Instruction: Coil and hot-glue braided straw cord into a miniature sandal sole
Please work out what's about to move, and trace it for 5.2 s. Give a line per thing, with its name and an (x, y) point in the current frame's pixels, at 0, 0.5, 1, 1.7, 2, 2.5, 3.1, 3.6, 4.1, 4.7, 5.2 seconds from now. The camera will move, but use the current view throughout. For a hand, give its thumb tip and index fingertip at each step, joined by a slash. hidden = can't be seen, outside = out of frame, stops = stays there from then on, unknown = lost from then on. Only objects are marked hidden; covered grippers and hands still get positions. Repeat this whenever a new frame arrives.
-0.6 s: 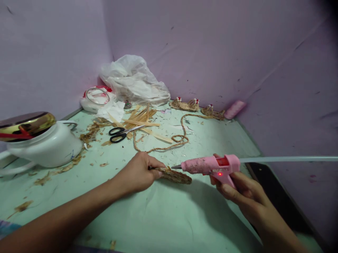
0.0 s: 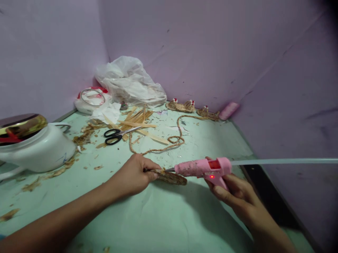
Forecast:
pink hot glue gun: (208, 169) (204, 159) (186, 132) (177, 149) (178, 152) (182, 157) (183, 153) (208, 153) (212, 156) (215, 181) (193, 168)
long translucent glue stick: (285, 161) (256, 148) (302, 183) (282, 199) (299, 205) (300, 209) (278, 193) (275, 180) (279, 181) (288, 191) (272, 198)
coiled straw sandal sole: (168, 176) (163, 172) (174, 179) hidden hidden hidden hidden (172, 175) (165, 172) (165, 178) (165, 178)
left hand: (156, 177)/(163, 183) (157, 166)/(156, 160) (196, 156)/(188, 148) (188, 174)/(185, 171) (190, 178)/(187, 174) (194, 187)/(190, 182) (196, 178)/(191, 178) (182, 166)/(174, 170) (157, 168)/(150, 162) (155, 176)/(151, 164) (152, 179)/(146, 171)
right hand: (210, 186)/(210, 190) (214, 176)/(205, 177) (188, 159)/(187, 138) (208, 165)/(204, 161) (220, 169)/(219, 168) (221, 168)/(217, 185) (215, 163)/(209, 162) (212, 162)/(188, 162) (201, 164)/(194, 163) (206, 192)/(199, 194) (173, 189)/(176, 179)

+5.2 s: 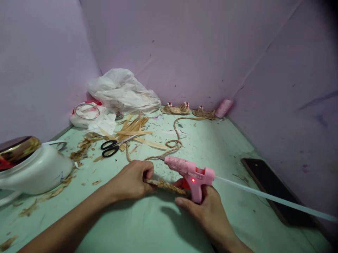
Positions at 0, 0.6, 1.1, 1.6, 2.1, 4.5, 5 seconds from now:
pink hot glue gun: (192, 174) (191, 166) (191, 163) (197, 162) (213, 189) (207, 191) hidden
long translucent glue stick: (276, 199) (266, 185) (261, 180) (280, 189) (297, 210) (289, 203) hidden
coiled straw sandal sole: (165, 186) (167, 182) (167, 181) (168, 181) (164, 181) (158, 183) (159, 185)
left hand: (153, 189)/(145, 181) (160, 181)/(160, 181) (158, 180)/(160, 187) (159, 182)/(157, 182) (160, 179)/(156, 179) (157, 183)/(162, 186) (156, 186)/(160, 189)
right hand: (174, 199)/(177, 186) (175, 183)/(177, 180) (174, 181)/(178, 178) (181, 176)/(180, 172) (207, 204)/(199, 210) (205, 204)/(194, 204) unknown

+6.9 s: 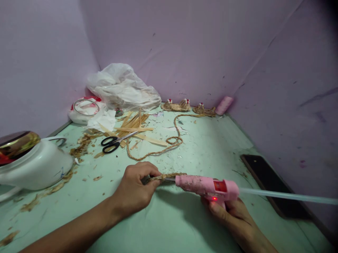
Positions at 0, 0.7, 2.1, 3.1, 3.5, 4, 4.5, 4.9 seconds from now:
pink hot glue gun: (211, 188) (214, 184) (212, 187) (207, 147) stops
long translucent glue stick: (288, 195) (292, 197) (289, 198) (253, 146) (241, 153) stops
coiled straw sandal sole: (165, 177) (165, 178) (165, 175) (162, 174) (169, 170) (186, 160) stops
flat straw strip: (153, 141) (153, 141) (153, 141) (153, 141) (153, 141) (157, 142) (173, 149) (169, 153)
left hand: (158, 178)/(162, 181) (158, 178)/(163, 182) (158, 176)/(162, 179) (156, 173)/(154, 172) (160, 172)/(157, 171) (149, 138)/(150, 142) (163, 148)/(168, 155) (172, 154)/(176, 164)
right hand: (208, 201)/(190, 185) (213, 196)/(199, 191) (210, 200)/(191, 182) (210, 148)/(206, 150) (168, 170)/(166, 164) (189, 156)/(185, 156) (187, 155)/(185, 157) (185, 155)/(184, 157)

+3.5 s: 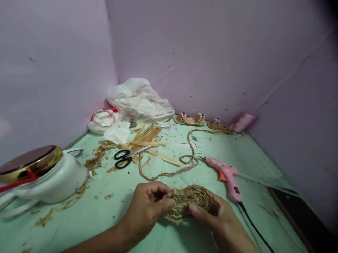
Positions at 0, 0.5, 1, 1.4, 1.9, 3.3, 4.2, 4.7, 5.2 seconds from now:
coiled straw sandal sole: (187, 202) (207, 192) (208, 189) (206, 187) (209, 188) (212, 187) (228, 197) (191, 207) (186, 210)
flat straw strip: (166, 158) (170, 160) (190, 173) (187, 179) (189, 201) (207, 204) (220, 194) (186, 239) (179, 250)
left hand: (178, 205)/(174, 200) (163, 155)/(163, 159) (180, 171)/(184, 179) (191, 182)/(194, 194) (196, 187)/(196, 190) (192, 185)/(203, 184) (207, 199)/(219, 197) (179, 207)/(184, 214) (178, 210)/(183, 220)
right hand: (189, 205)/(184, 193) (211, 188)/(206, 186) (209, 186)/(204, 186) (206, 185)/(203, 186) (208, 185)/(203, 183) (214, 185)/(209, 183) (239, 208)/(227, 193) (207, 211)/(212, 201) (186, 214)/(185, 213)

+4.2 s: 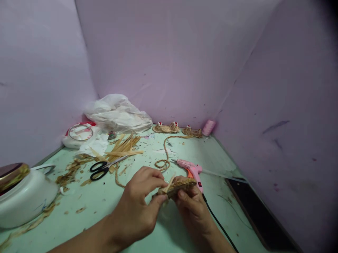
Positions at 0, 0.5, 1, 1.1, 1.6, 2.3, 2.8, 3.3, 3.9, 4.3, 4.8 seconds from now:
coiled straw sandal sole: (176, 187) (155, 204) (152, 208) (155, 209) (154, 208) (156, 211) (156, 211) (156, 207) (164, 192) (152, 215) (155, 211)
flat straw strip: (169, 186) (149, 232) (143, 244) (143, 245) (138, 243) (142, 242) (144, 243) (138, 235) (155, 193) (138, 205) (141, 211)
left hand: (162, 191)/(170, 188) (145, 206)/(150, 211) (147, 211)/(150, 218) (147, 211)/(149, 221) (146, 216)/(152, 213) (151, 210)/(155, 214) (147, 211)/(148, 218) (150, 217)/(150, 211) (151, 204)/(140, 218) (140, 192)/(133, 203) (141, 210)/(134, 226)
right hand: (180, 192)/(177, 184) (164, 203)/(166, 193) (151, 210)/(150, 210) (151, 211)/(151, 211) (151, 212)/(151, 215) (155, 215)/(154, 218) (154, 215)/(158, 220) (152, 220)/(155, 206) (159, 198)/(164, 195) (150, 222)/(152, 216) (153, 213)/(153, 215)

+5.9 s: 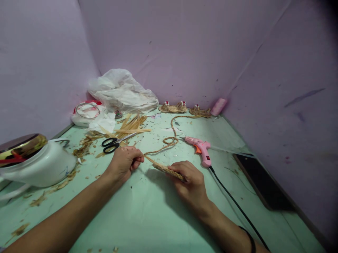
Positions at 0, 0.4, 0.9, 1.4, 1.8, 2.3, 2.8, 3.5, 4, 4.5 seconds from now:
coiled straw sandal sole: (169, 172) (169, 171) (170, 171) (163, 171) (162, 173) (161, 174) (162, 177) (165, 177) (171, 183) (165, 180)
flat straw strip: (151, 160) (150, 160) (146, 160) (159, 164) (161, 169) (158, 169) (138, 129) stops
left hand: (144, 155)/(141, 158) (141, 155)/(138, 158) (134, 136)/(135, 146) (156, 164)/(160, 164) (155, 166)/(154, 173) (155, 169)/(154, 173) (132, 139)/(131, 134) (159, 177)/(165, 180) (155, 180)/(165, 181) (159, 181)/(164, 185)
right hand: (172, 173)/(167, 172) (174, 171)/(165, 166) (168, 173)/(170, 162) (173, 172)/(169, 170) (171, 175)/(169, 176) (171, 176)/(168, 177) (173, 178)/(170, 181) (173, 179)/(171, 182) (172, 186)/(169, 183) (171, 182)/(167, 183)

